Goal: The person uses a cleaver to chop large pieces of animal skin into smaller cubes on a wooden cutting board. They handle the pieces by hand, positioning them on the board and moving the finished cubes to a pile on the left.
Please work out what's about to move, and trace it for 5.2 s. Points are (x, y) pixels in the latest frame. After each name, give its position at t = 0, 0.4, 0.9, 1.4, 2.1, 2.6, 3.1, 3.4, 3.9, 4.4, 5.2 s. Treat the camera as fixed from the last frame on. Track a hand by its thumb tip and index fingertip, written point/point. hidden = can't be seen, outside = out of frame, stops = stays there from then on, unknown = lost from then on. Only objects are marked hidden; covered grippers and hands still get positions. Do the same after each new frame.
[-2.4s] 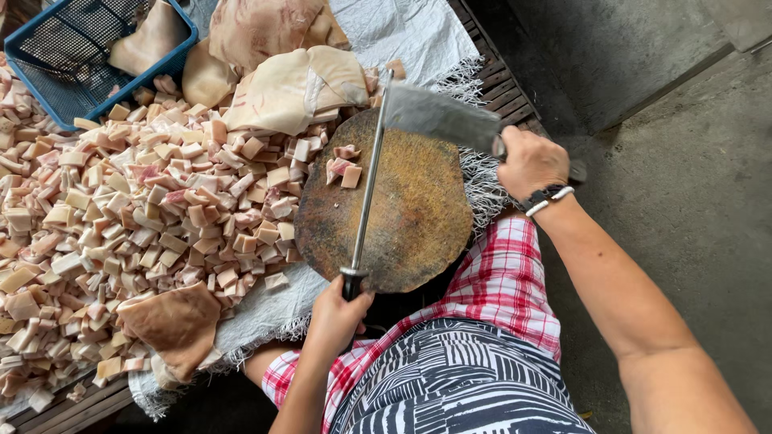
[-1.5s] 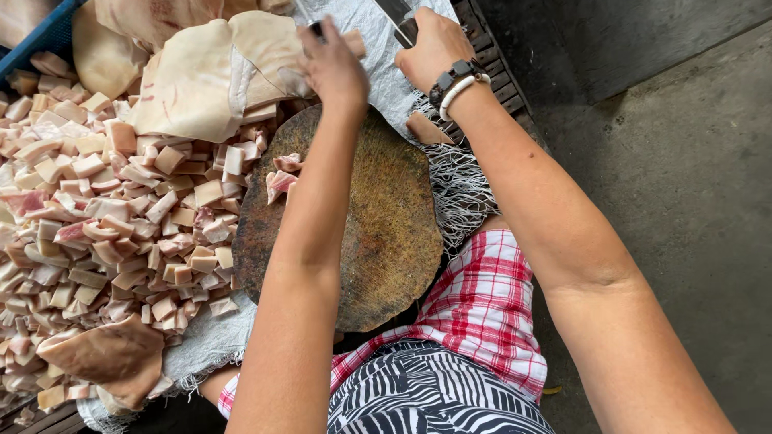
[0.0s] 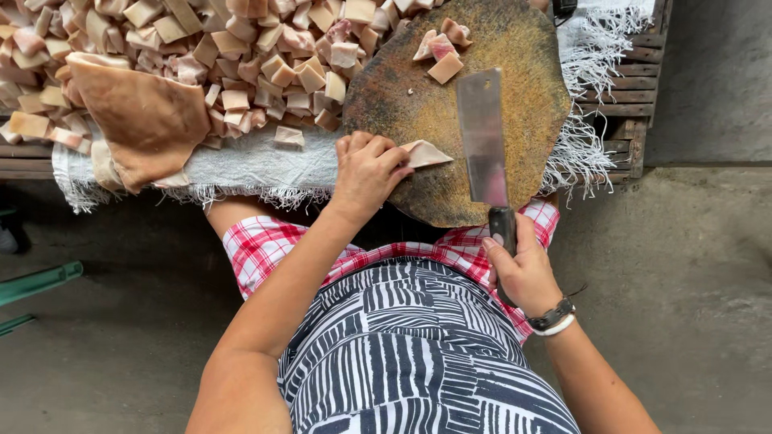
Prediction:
cleaver with black handle: (487, 163) (458, 169) (456, 177) (464, 171) (448, 177) (448, 177) (451, 177) (451, 178) (439, 179) (482, 179) (520, 160)
small wedge of pale skin: (422, 154) (419, 143) (414, 148) (417, 145) (409, 139) (408, 141) (416, 143) (413, 144) (408, 146) (407, 153) hidden
small bunch of pinkish skin cubes: (443, 49) (443, 49) (443, 49) (443, 49) (443, 49) (443, 49) (443, 49) (443, 49) (443, 49) (443, 49) (399, 15)
left hand: (411, 172)/(404, 158) (416, 169)/(406, 151) (399, 164)/(386, 143) (400, 150)/(394, 147) (396, 153)/(403, 129) (390, 124)/(390, 120) (417, 162)/(416, 147) (409, 171)/(406, 162) (386, 153)/(382, 144) (407, 158)/(399, 153) (438, 46)/(452, 44)
right hand: (488, 243)/(500, 217) (473, 240)/(487, 220) (478, 252)/(495, 237) (477, 246)/(488, 229) (464, 251)/(476, 232) (465, 251)/(475, 230) (466, 251)/(475, 233) (468, 251)/(479, 231) (457, 246)/(477, 233) (491, 253)/(499, 241) (510, 232)/(526, 221)

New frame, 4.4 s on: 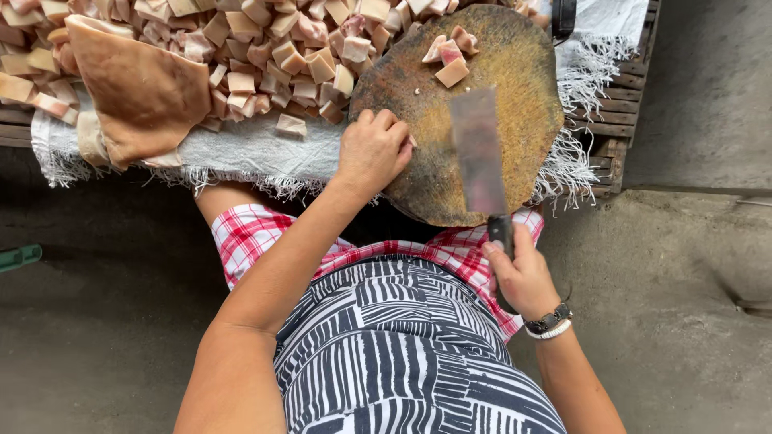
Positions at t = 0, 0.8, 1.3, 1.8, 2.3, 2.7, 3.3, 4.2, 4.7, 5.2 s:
cleaver with black handle: (482, 172) (520, 156) (495, 145) (496, 141) (499, 140) (603, 177) (557, 163) (547, 156) (501, 117) (562, 121)
small bunch of pinkish skin cubes: (450, 55) outside hidden hidden hidden hidden hidden hidden hidden hidden
large pale sheet of skin: hidden outside outside outside outside outside (459, 108) (397, 92) (408, 116) (414, 120)
left hand: (409, 147)/(402, 141) (444, 37)/(457, 37) outside outside outside outside (433, 96)/(442, 83) (377, 45)/(364, 50) (386, 83)/(391, 79) (383, 87)/(390, 84)
right hand: (487, 246)/(494, 234) (506, 226)/(520, 217) (491, 216)/(509, 206) (489, 211)/(508, 197) (489, 210)/(507, 202) (552, 237)/(560, 238) (520, 248)/(531, 241) (516, 243)/(529, 227) (492, 203)/(510, 186) (522, 187)/(542, 184)

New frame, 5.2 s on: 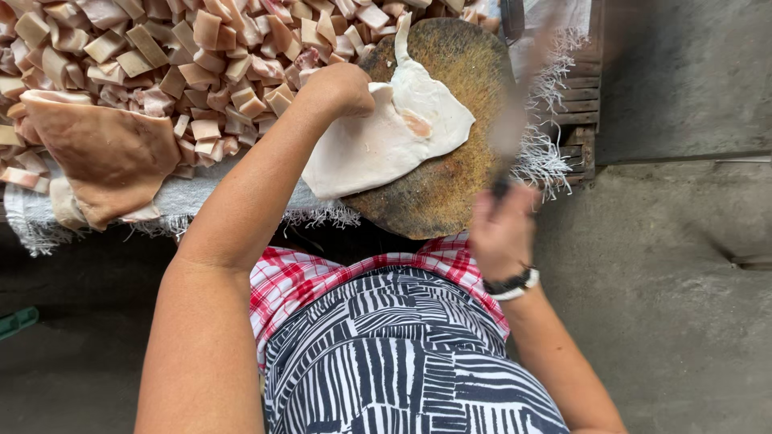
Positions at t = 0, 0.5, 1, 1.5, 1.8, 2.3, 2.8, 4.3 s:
cleaver with black handle: (514, 121) (461, 165) (457, 157) (454, 143) (455, 163) (448, 156) (457, 150) (492, 100)
large pale sheet of skin: (384, 135) (377, 141) (386, 142) (386, 146) (382, 153) (378, 148) (379, 151) (382, 125)
left hand: (348, 109)/(356, 103) (345, 111)/(351, 104) (416, 135)/(412, 79) (413, 135)/(432, 108) (417, 145)/(436, 123) (404, 133)/(416, 105) (414, 147)/(424, 119) (391, 187)/(395, 141)
right hand: (487, 188)/(506, 182) (471, 234)/(489, 226) (467, 232)/(482, 213) (461, 217)/(478, 202) (468, 241)/(486, 227) (471, 230)/(482, 218) (479, 221)/(492, 210) (494, 192)/(509, 176)

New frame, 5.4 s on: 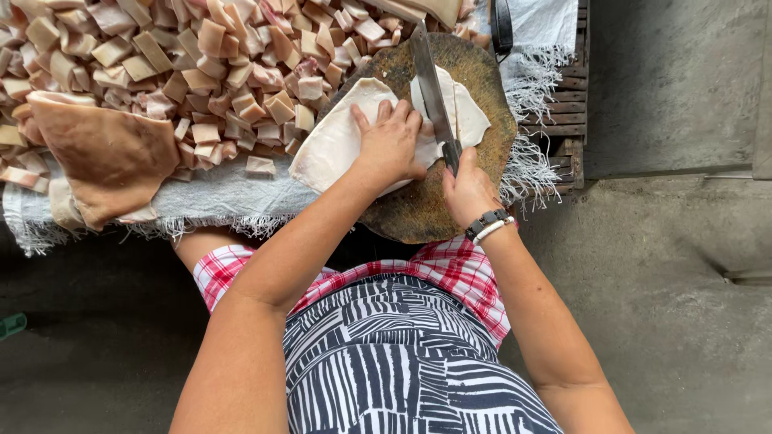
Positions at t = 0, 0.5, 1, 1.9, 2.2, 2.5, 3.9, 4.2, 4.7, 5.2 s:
cleaver with black handle: (437, 102) (461, 165) (455, 167) (446, 161) (469, 162) (471, 164) (428, 124) (459, 137) (506, 124) (453, 143)
large pale sheet of skin: (358, 139) (373, 147) (372, 152) (365, 164) (375, 153) (391, 124) (389, 148) (360, 169) (412, 115) (332, 156)
left hand: (420, 173)/(413, 125) (405, 170)/(395, 119) (422, 170)/(409, 128) (413, 172)/(419, 170) (411, 130)/(406, 113) (404, 73)/(377, 37) (389, 190)/(376, 162) (341, 196)/(335, 166) (372, 121)/(391, 77) (287, 162)/(299, 135)
right hand: (448, 171)/(469, 158) (475, 239)/(488, 232) (464, 236)/(482, 226) (468, 238)/(485, 224) (480, 233)/(493, 225) (478, 236)/(489, 226) (446, 200)/(460, 186) (472, 216)/(483, 205) (495, 214)/(508, 205) (467, 229)/(481, 210)

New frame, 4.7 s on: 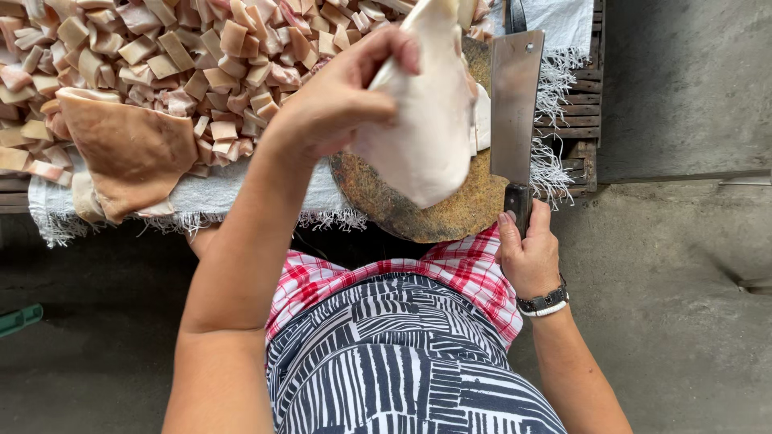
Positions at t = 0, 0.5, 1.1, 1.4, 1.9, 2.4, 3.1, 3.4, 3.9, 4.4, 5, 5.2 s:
cleaver with black handle: (515, 127) (462, 145) (471, 161) (427, 189) (480, 162) (471, 139) (431, 129) (433, 129) (424, 109) (430, 126) (445, 156) (450, 171)
large pale sheet of skin: (422, 115) (342, 156) (336, 161) (334, 161) (380, 135) (394, 145) (394, 157) (404, 167) stops
left hand: (383, 120)/(403, 78) (298, 161)/(310, 135) (286, 167)/(296, 141) (288, 167)/(297, 143) (354, 129)/(355, 103) (380, 186)/(374, 179) (394, 193)/(378, 172) (401, 142)/(380, 91) (406, 130)/(403, 107) (396, 112)/(403, 100) (394, 106)/(391, 98) (394, 112)/(392, 98)
right hand: (503, 215)/(516, 207) (474, 230)/(489, 212) (480, 240)/(494, 229) (457, 251)/(473, 239) (492, 236)/(504, 225) (476, 225)/(489, 211) (453, 198)/(475, 187) (455, 204)/(475, 197) (442, 178)/(462, 171) (448, 197)/(468, 183) (470, 231)/(485, 228) (474, 245)/(495, 236)

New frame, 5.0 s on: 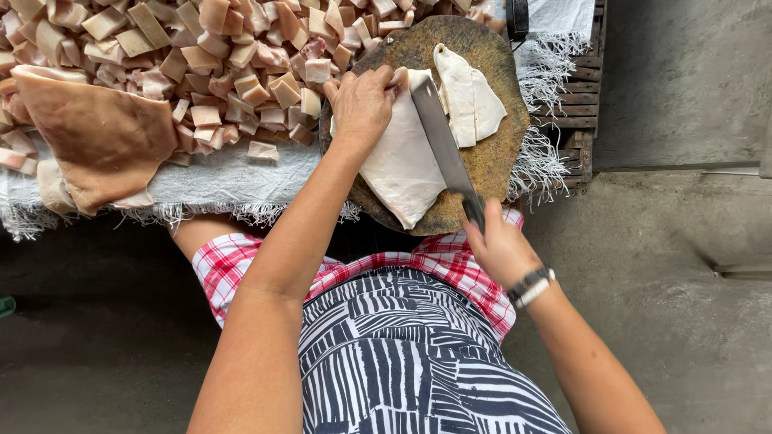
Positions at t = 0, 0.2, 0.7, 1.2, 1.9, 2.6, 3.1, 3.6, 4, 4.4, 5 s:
cleaver with black handle: (445, 147) (451, 163) (424, 89) (461, 178) (467, 193) (447, 175) (440, 177) (413, 104) (415, 109) (459, 162) (424, 123)
large pale sheet of skin: (399, 154) (402, 157) (404, 154) (404, 162) (415, 181) (421, 197) (382, 147) (370, 87) (371, 92) (364, 95) (371, 107)
left hand: (392, 93)/(390, 84) (393, 100)/(391, 84) (395, 105)/(401, 94) (408, 111)/(407, 98) (404, 167)/(406, 142) (407, 175)/(408, 172) (362, 104)/(373, 102) (360, 39)/(365, 34) (351, 56)/(358, 58) (334, 73)/(346, 72) (352, 90)/(365, 88)
right hand: (471, 226)/(485, 222) (474, 240)/(495, 231) (450, 166)/(471, 152) (492, 259)/(512, 251) (499, 265)/(516, 252) (486, 245)/(503, 233) (474, 251)/(490, 239) (434, 178)/(453, 163) (444, 192)/(459, 180) (482, 240)/(502, 233) (447, 196)/(465, 184)

